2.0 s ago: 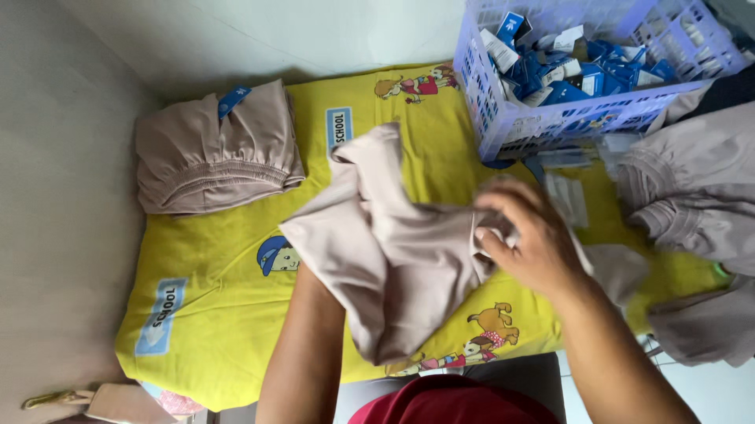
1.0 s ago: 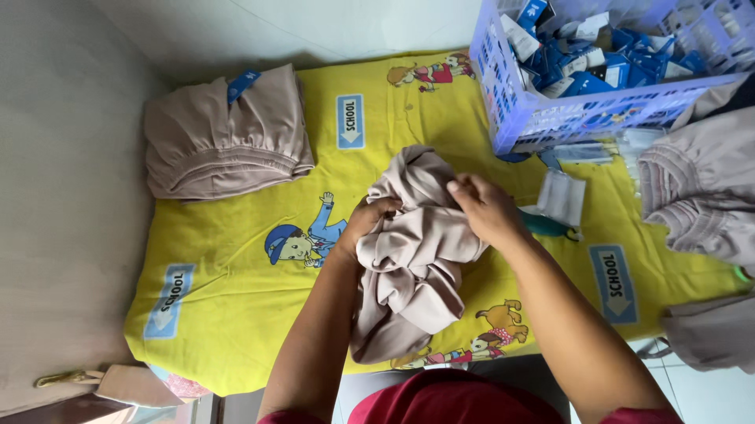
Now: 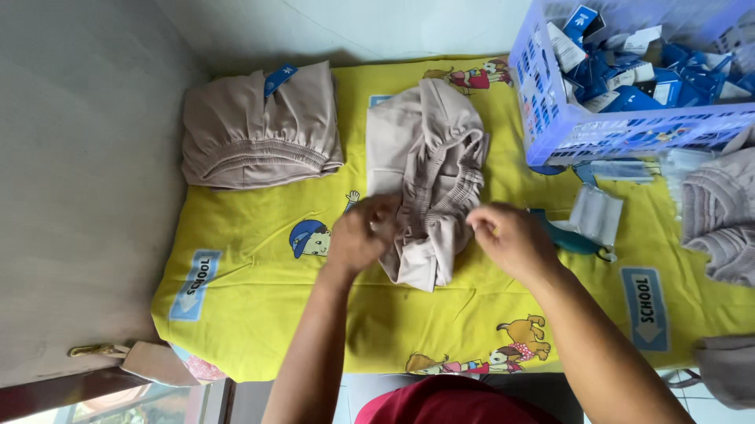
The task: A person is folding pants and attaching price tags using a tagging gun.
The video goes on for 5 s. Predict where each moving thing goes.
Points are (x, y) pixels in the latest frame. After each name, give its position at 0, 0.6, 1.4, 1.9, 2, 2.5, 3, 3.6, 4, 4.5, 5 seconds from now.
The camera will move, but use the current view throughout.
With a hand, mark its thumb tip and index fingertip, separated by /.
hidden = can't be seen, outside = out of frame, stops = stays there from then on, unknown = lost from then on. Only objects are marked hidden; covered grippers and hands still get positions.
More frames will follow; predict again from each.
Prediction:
beige elastic-waist pants: (425, 183) (424, 181) (441, 77) (433, 182) (434, 189) (438, 185) (437, 182) (416, 207) (423, 247) (437, 185) (428, 106)
left hand: (398, 234)/(395, 208) (439, 198)/(418, 170) (327, 3)/outside (332, 235)/(352, 237) (345, 263)/(364, 269) (370, 186)/(373, 183) (353, 215)/(339, 210) (261, 193)/(283, 176) (437, 172)/(436, 171) (485, 265)/(428, 176) (341, 81)/(346, 52)
right hand: (474, 237)/(471, 237) (463, 241)/(455, 235) (561, 5)/outside (525, 256)/(523, 235) (513, 286)/(501, 268) (506, 161)/(491, 163) (510, 199)/(529, 161) (550, 198)/(567, 134) (449, 239)/(449, 164) (503, 101)/(472, 97) (550, 22)/(540, 9)

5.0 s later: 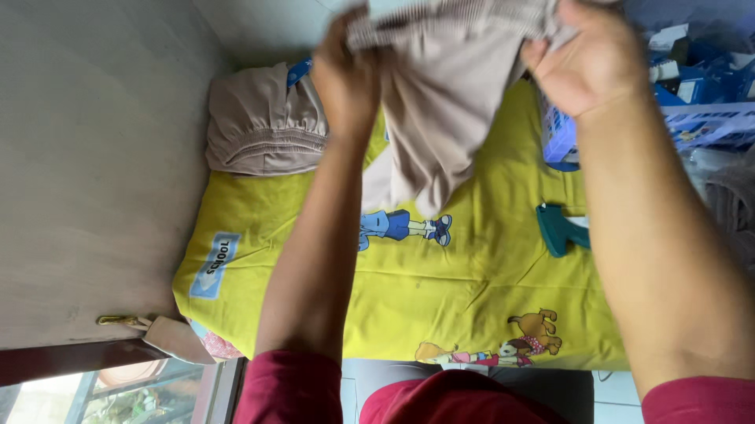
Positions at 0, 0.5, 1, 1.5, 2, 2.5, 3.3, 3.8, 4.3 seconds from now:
beige elastic-waist pants: (442, 94) (458, 136) (449, 193) (460, 199) (457, 201) (456, 198) (438, 192) (441, 213) (445, 226)
left hand: (360, 69)/(365, 41) (365, 216)/(375, 214) (374, 210)/(364, 203) (394, 195)/(391, 192) (404, 208)/(388, 195) (401, 204)/(400, 199) (373, 197)/(369, 183) (371, 214)/(378, 207) (402, 273)/(398, 236)
right hand: (565, 13)/outside (523, 241)/(525, 221) (497, 223)/(519, 224) (539, 200)/(555, 204) (539, 211)/(559, 202) (521, 186)/(524, 183) (531, 174)/(558, 116) (523, 185)/(534, 141) (534, 216)/(539, 181)

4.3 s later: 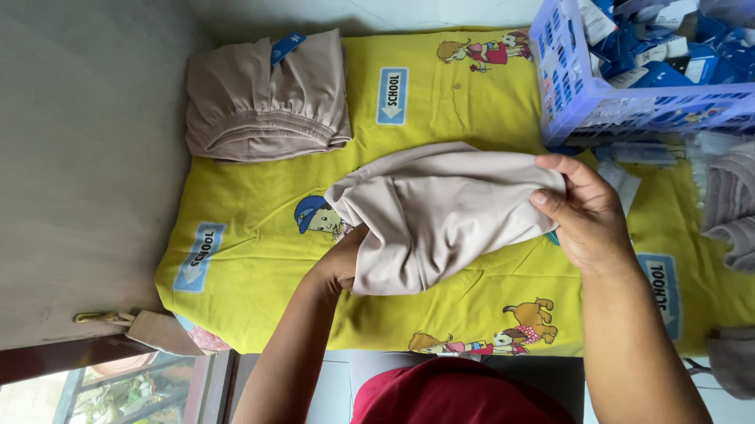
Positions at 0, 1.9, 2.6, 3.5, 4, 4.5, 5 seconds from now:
beige elastic-waist pants: (442, 214) (460, 213) (420, 251) (420, 175) (437, 164) (480, 87) (491, 126)
left hand: (397, 263)/(393, 224) (350, 272)/(333, 288) (261, 191)/(259, 184) (353, 193)/(333, 145) (339, 106)/(339, 86) outside outside
right hand: (537, 204)/(543, 167) (593, 163)/(638, 102) (611, 181)/(640, 129) (482, 168)/(485, 160) (591, 89)/(570, 77) (719, 6)/outside outside/(754, 4)

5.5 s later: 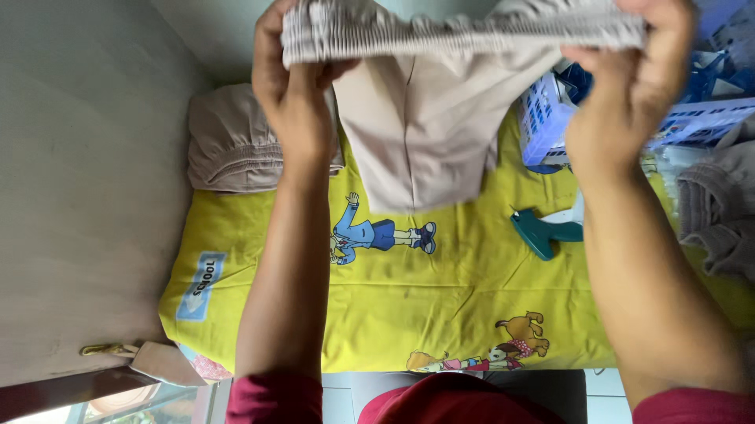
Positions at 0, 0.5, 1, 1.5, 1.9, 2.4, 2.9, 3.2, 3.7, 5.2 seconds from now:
beige elastic-waist pants: (431, 94) (426, 209) (457, 246) (429, 265) (435, 190) (416, 247) (411, 242) (417, 231) (412, 176) (424, 213)
left hand: (310, 53)/(306, 17) (366, 284)/(354, 295) (308, 146)/(376, 137) (391, 251)/(383, 233) (354, 187)/(348, 164) (338, 224)/(333, 209) (323, 199)/(329, 219) (345, 213)/(333, 209) (363, 208)/(329, 171) (380, 208)/(384, 199)
right hand: (610, 58)/(625, 18) (544, 280)/(533, 281) (582, 153)/(572, 149) (472, 242)/(477, 226) (531, 184)/(536, 166) (507, 225)/(505, 200) (468, 194)/(473, 190) (481, 192)/(494, 153) (462, 189)/(487, 161) (482, 227)/(504, 196)

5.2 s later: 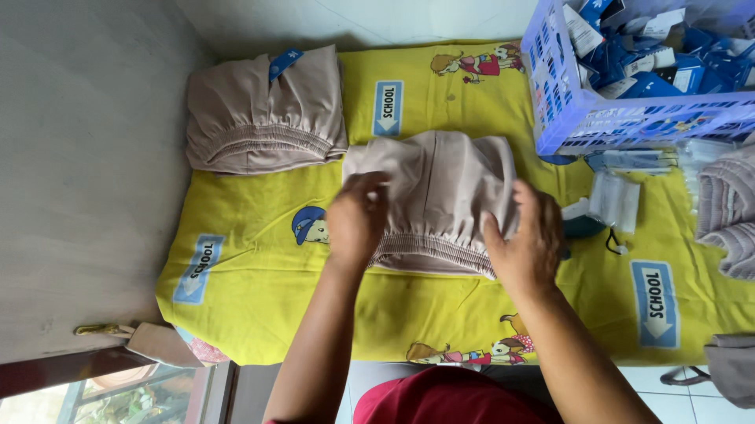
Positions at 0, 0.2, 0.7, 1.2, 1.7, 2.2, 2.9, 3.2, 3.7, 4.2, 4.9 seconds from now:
white printed price tag: hidden hidden hidden hidden hidden hidden hidden (609, 54) (458, 185) (461, 177) (463, 196)
left hand: (384, 196)/(389, 186) (399, 177)/(407, 164) (432, 195)/(430, 188) (447, 188)/(447, 187) (443, 192)/(440, 188) (439, 194)/(440, 188) (440, 193)/(442, 186) (441, 193)/(441, 191) (444, 195)/(445, 189) (445, 199)/(443, 193) (451, 195)/(449, 188)
right hand: (490, 220)/(516, 188) (426, 193)/(445, 192) (456, 190)/(453, 190) (461, 190)/(456, 187) (453, 195)/(451, 191) (501, 156)/(498, 150) (590, 86)/(582, 85) (632, 50)/(635, 51) (465, 175)/(463, 168) (464, 190)/(481, 202) (450, 198)/(458, 178)

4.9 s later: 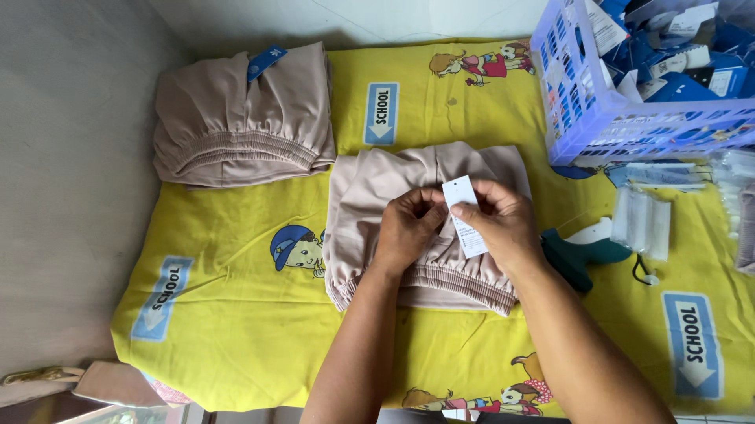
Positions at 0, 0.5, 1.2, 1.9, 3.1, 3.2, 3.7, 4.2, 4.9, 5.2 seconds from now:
white printed price tag: (466, 217) (465, 227) (471, 233) (469, 225) (456, 219) (456, 219) (456, 213) (458, 209) (453, 208) (465, 213)
teal tagging gun: (577, 256) (577, 256) (577, 256) (567, 254) (479, 224) (476, 225) (467, 230) (467, 229) (467, 238) (529, 221)
left hand: (452, 214)/(450, 206) (445, 215)/(447, 208) (448, 222)/(447, 209) (441, 214)/(437, 210) (446, 219)/(444, 205) (444, 219)/(442, 204) (445, 223)/(447, 206) (445, 228)/(450, 206) (437, 217)/(441, 202) (437, 218)/(440, 205)
right hand: (451, 220)/(459, 196) (459, 222)/(452, 224) (455, 223)/(455, 220) (602, 292)/(568, 236) (466, 243)/(471, 240) (467, 244)/(467, 234) (463, 247)/(465, 219) (463, 243)/(471, 224) (468, 252)/(472, 231) (525, 237)/(534, 219)

